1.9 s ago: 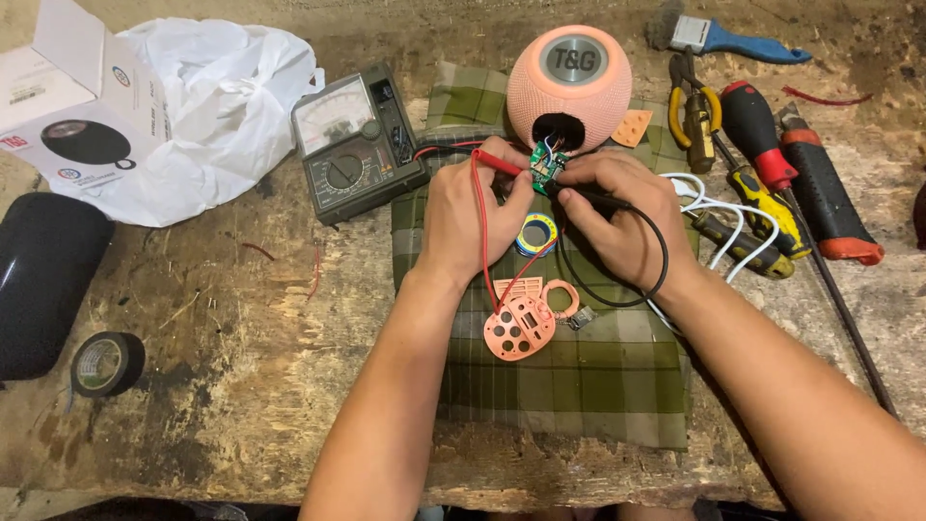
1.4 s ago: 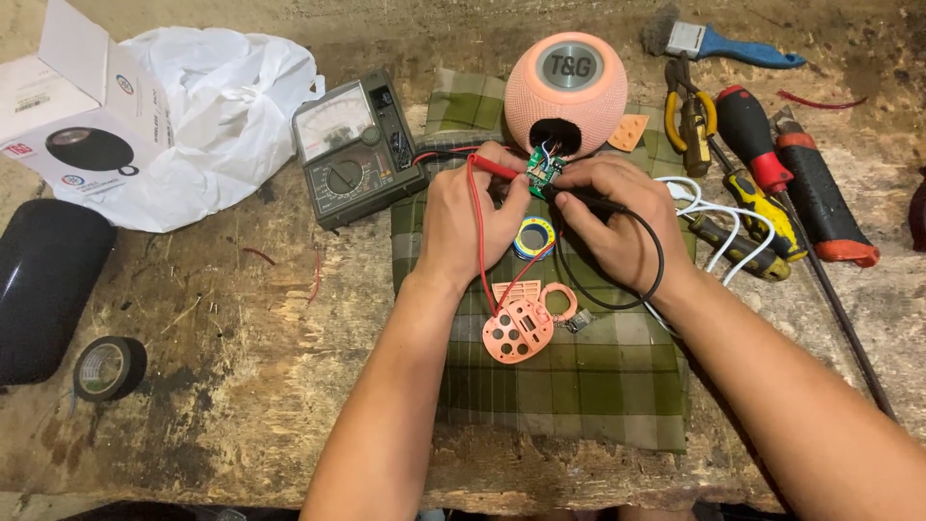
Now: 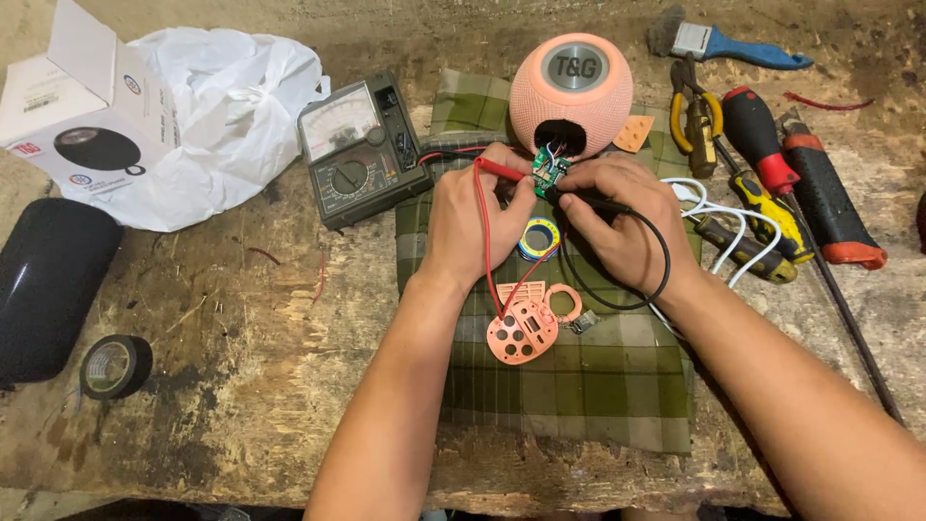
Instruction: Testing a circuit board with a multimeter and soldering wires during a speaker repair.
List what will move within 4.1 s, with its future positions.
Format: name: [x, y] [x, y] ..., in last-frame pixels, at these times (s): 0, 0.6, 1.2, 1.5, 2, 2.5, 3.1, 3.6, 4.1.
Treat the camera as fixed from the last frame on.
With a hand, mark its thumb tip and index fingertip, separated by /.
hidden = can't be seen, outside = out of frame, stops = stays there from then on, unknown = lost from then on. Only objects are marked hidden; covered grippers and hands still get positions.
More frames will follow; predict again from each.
red multimeter probe: [501, 171] [501, 171] [501, 170] [505, 170] [510, 172] [516, 175] [577, 218] [672, 136] [617, 213]
black multimeter probe: [598, 203] [597, 204] [590, 227] [576, 232] [578, 233] [575, 233] [602, 182] [437, 154] [472, 155]
left hand: [524, 182]/[528, 176] [526, 185]/[527, 176] [524, 185]/[528, 179] [529, 183]/[529, 178] [521, 182]/[522, 179] [521, 182]/[521, 185] [589, 228]/[590, 202] [470, 145]/[498, 126] [500, 149]/[507, 125]
right hand: [564, 191]/[562, 182] [563, 195]/[561, 186] [555, 215]/[553, 206] [547, 220]/[544, 206] [545, 219]/[541, 207] [541, 216]/[537, 205] [609, 190]/[598, 154] [661, 137]/[659, 151] [576, 205]/[561, 176]

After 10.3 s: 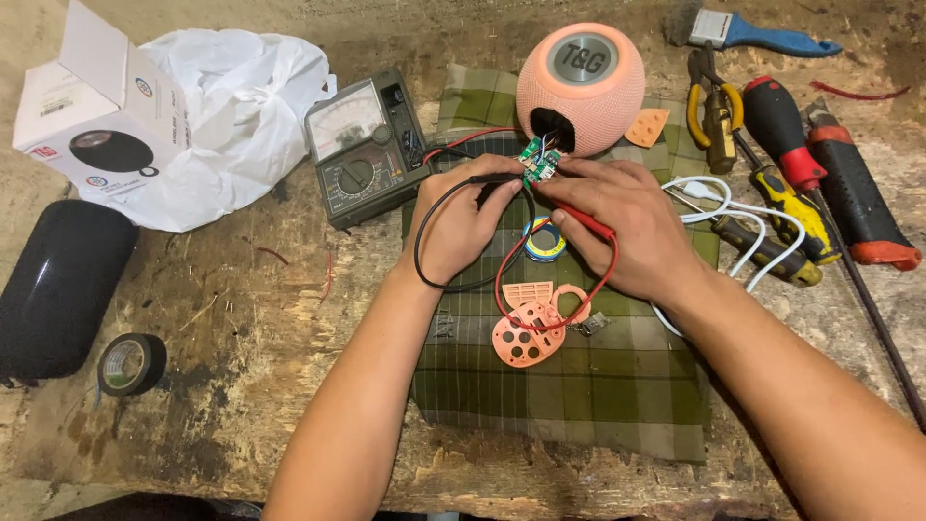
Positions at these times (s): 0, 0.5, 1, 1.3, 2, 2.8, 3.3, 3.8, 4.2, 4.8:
red multimeter probe: [584, 219] [596, 213] [617, 228] [511, 168] [485, 173] stops
black multimeter probe: [495, 178] [497, 177] [543, 233] [554, 225] [585, 204] stops
left hand: [513, 175]/[526, 162] [515, 174]/[525, 159] [580, 241]/[578, 183] [514, 171]/[523, 158] [516, 170]/[517, 163] [514, 178]/[517, 169] stops
right hand: [559, 210]/[539, 190] [565, 207]/[550, 186] [583, 215]/[593, 203] [582, 205]/[597, 187] [560, 202]/[553, 185] [554, 206]/[545, 187] stops

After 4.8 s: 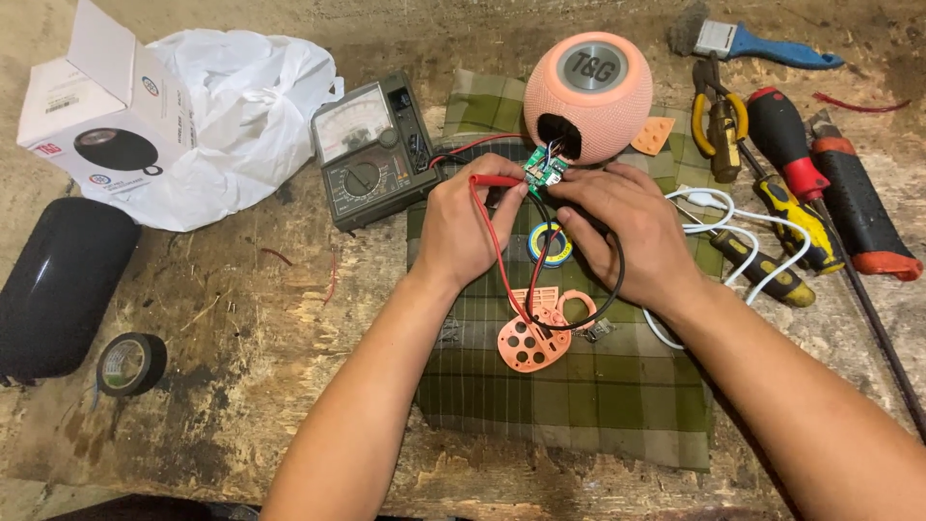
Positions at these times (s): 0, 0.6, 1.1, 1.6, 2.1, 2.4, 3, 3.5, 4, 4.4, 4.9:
red multimeter probe: [498, 181] [498, 180] [498, 179] [497, 179] [497, 179] [496, 178] [496, 180] [495, 178] [496, 178] [500, 180] [547, 252]
black multimeter probe: [583, 213] [582, 213] [582, 212] [580, 211] [582, 206] [581, 206] [579, 208] [581, 208] [580, 207] [604, 208] [622, 227]
left hand: [521, 183]/[524, 176] [521, 185]/[524, 177] [521, 185]/[524, 176] [519, 185]/[523, 176] [522, 182]/[523, 174] [522, 181]/[523, 173] [521, 182]/[522, 175] [521, 181]/[522, 173] [523, 180]/[523, 173] [526, 177]/[530, 167] [585, 237]/[591, 201]
right hand: [559, 210]/[548, 191] [559, 211]/[548, 193] [556, 210]/[548, 192] [558, 210]/[547, 189] [561, 206]/[549, 187] [560, 206]/[549, 186] [559, 208]/[550, 188] [560, 206]/[549, 187] [560, 208]/[549, 185] [573, 200]/[560, 180] [598, 218]/[601, 195]

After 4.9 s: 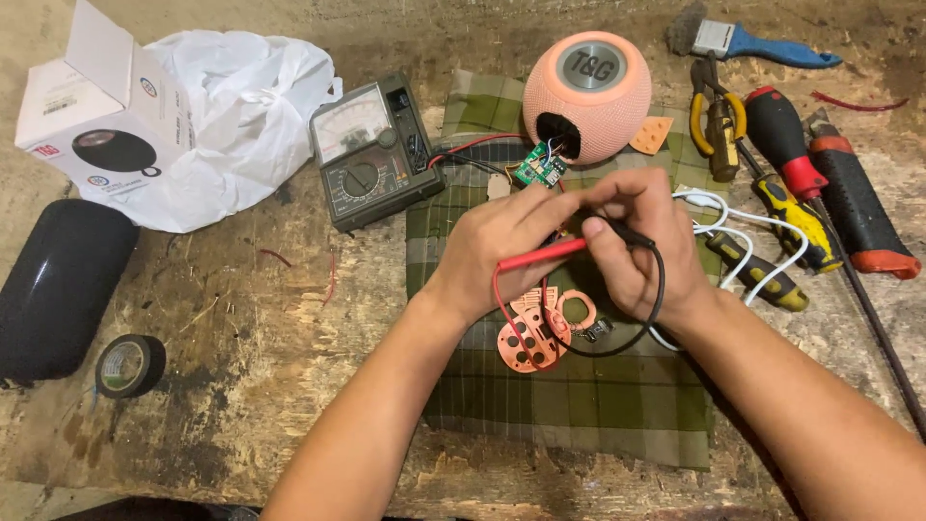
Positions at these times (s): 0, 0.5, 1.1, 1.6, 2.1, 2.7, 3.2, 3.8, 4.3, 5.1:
red multimeter probe: [544, 253] [753, 68] [603, 211] [807, 110] [644, 89] [883, 237] [743, 175] [607, 194] [605, 201] [600, 199]
black multimeter probe: [619, 227] [414, 185] [542, 186] [512, 205] [465, 240] [441, 193] [419, 195] [501, 183] [506, 192] [508, 189]
left hand: [582, 238]/[587, 202] [445, 190]/[458, 185] [537, 208]/[514, 223] [531, 212]/[505, 227] [495, 249]/[442, 282] [478, 227]/[449, 252] [472, 170]/[470, 154] [533, 178]/[538, 162] [528, 187]/[538, 175] [526, 185]/[539, 173]
right hand: [595, 219]/[597, 195] [746, 108]/[750, 109] [626, 198]/[597, 211] [832, 79]/[770, 47] [673, 130]/[645, 102] outside [693, 133]/[642, 107] [580, 187]/[577, 164] [576, 191]/[565, 183] [573, 195]/[563, 184]

